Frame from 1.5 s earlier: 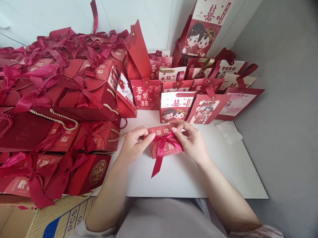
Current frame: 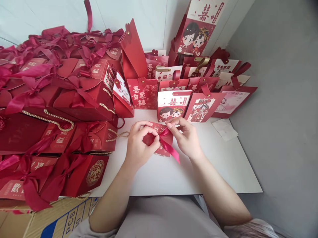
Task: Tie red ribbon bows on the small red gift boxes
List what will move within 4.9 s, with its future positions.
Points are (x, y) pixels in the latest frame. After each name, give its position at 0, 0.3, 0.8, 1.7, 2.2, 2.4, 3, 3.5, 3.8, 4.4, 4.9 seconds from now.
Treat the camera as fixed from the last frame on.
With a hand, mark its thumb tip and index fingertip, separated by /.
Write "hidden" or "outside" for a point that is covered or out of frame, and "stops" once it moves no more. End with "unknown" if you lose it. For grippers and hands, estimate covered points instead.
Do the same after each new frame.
left hand: (155, 136)/(157, 137) (155, 136)/(157, 136) (146, 130)/(144, 131) (148, 133)/(155, 130) (153, 135)/(153, 135) (154, 136)/(153, 136) (152, 137)/(153, 137) (152, 136)/(152, 137) (153, 135)/(152, 136) stops
right hand: (168, 123)/(169, 129) (168, 123)/(169, 127) (170, 130)/(176, 143) (171, 134)/(176, 135) (161, 138)/(166, 131) (162, 137)/(164, 134) (165, 138)/(167, 128) (178, 127)/(177, 123) (193, 133)/(198, 117) (205, 146)/(215, 144) (210, 149)/(232, 156)

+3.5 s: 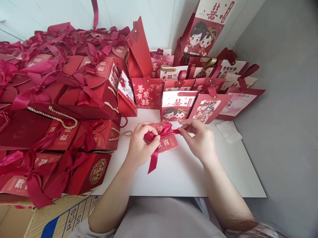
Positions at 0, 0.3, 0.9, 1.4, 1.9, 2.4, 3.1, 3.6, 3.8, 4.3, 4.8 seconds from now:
small red gift box with ribbon bow: (162, 136) (162, 136) (162, 136) (163, 134) (164, 135) (164, 135) (160, 135) (159, 137) (157, 138) stops
left hand: (156, 136)/(156, 137) (157, 135)/(156, 136) (156, 134)/(156, 135) (157, 134)/(156, 134) (157, 134)/(156, 134) (157, 134)/(156, 134) (151, 129)/(144, 131) (148, 130)/(139, 141) (145, 127)/(136, 140) (145, 130)/(138, 141) (150, 137)/(140, 146)
right hand: (182, 128)/(182, 123) (200, 135)/(205, 119) (214, 149)/(226, 147) (218, 152)/(244, 160) (219, 157)/(245, 157) (216, 157)/(242, 158) (162, 157)/(153, 150) (161, 156)/(154, 156) (165, 158)/(157, 158) (170, 149)/(158, 146) (165, 145)/(160, 140)

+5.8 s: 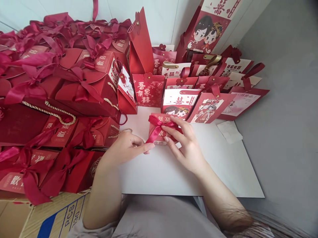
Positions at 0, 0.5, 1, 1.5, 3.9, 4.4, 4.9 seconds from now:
small red gift box with ribbon bow: (162, 129) (162, 129) (162, 129) (162, 128) (168, 135) (166, 133) (167, 131)
left hand: (152, 144)/(143, 155) (150, 133)/(146, 144) (145, 130)/(140, 142) (148, 127)/(145, 130) (168, 135)/(169, 122) (167, 134)/(169, 122) (164, 132)/(168, 120)
right hand: (168, 138)/(163, 128) (167, 137)/(164, 122) (167, 137)/(162, 129) (182, 122)/(180, 118) unknown

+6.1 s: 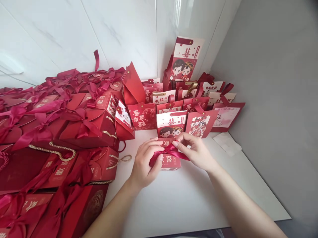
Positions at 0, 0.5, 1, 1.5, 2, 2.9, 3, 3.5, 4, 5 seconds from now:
small red gift box with ribbon bow: (168, 155) (170, 158) (171, 165) (168, 163) (165, 160) (166, 159) (166, 159) (165, 160) (163, 159) (166, 159)
left hand: (160, 157)/(165, 151) (162, 158)/(169, 156) (156, 149)/(145, 161) (154, 150)/(148, 165) (149, 146)/(148, 156) (156, 154)/(152, 158) (156, 155)/(152, 156) (153, 147)/(148, 160) (154, 147)/(146, 158) (157, 149)/(148, 160)
right hand: (174, 142)/(179, 148) (174, 139)/(176, 144) (176, 139)/(176, 143) (174, 158)/(167, 159) (172, 157)/(164, 154) (174, 156)/(164, 158) (174, 156)/(164, 158) (173, 157)/(163, 159) (167, 163)/(161, 160) (182, 144)/(189, 154)

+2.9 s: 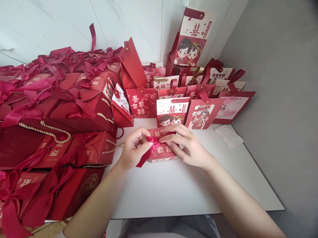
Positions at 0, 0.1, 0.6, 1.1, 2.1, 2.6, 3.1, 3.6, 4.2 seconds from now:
left hand: (152, 139)/(148, 143) (152, 140)/(148, 142) (149, 132)/(143, 145) (151, 133)/(142, 143) (154, 135)/(144, 145) (151, 133)/(140, 145) (150, 131)/(140, 143) stops
right hand: (171, 142)/(160, 143) (170, 142)/(160, 144) (169, 143)/(159, 145) (163, 149)/(156, 146) (180, 130)/(187, 142) (173, 142)/(180, 150) (174, 139)/(181, 148) (175, 140)/(181, 150) (169, 139)/(169, 143)

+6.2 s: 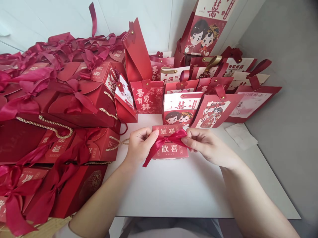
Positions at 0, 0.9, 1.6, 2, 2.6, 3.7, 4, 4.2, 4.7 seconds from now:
small red gift box with ribbon bow: (169, 141) (173, 144) (172, 143) (173, 143) (171, 141) (169, 147) (170, 147) stops
left hand: (158, 131)/(146, 144) (162, 133)/(151, 147) (160, 133)/(149, 145) (162, 133)/(149, 143) (163, 135)/(152, 144) (171, 143)/(165, 124) (171, 143)/(169, 143) stops
right hand: (182, 137)/(192, 148) (192, 124)/(195, 141) (183, 132)/(195, 142) (183, 131)/(196, 142) (183, 129)/(192, 140) (184, 141)/(187, 148) (182, 136)/(185, 142) (182, 134)/(186, 140) (181, 131)/(186, 139)

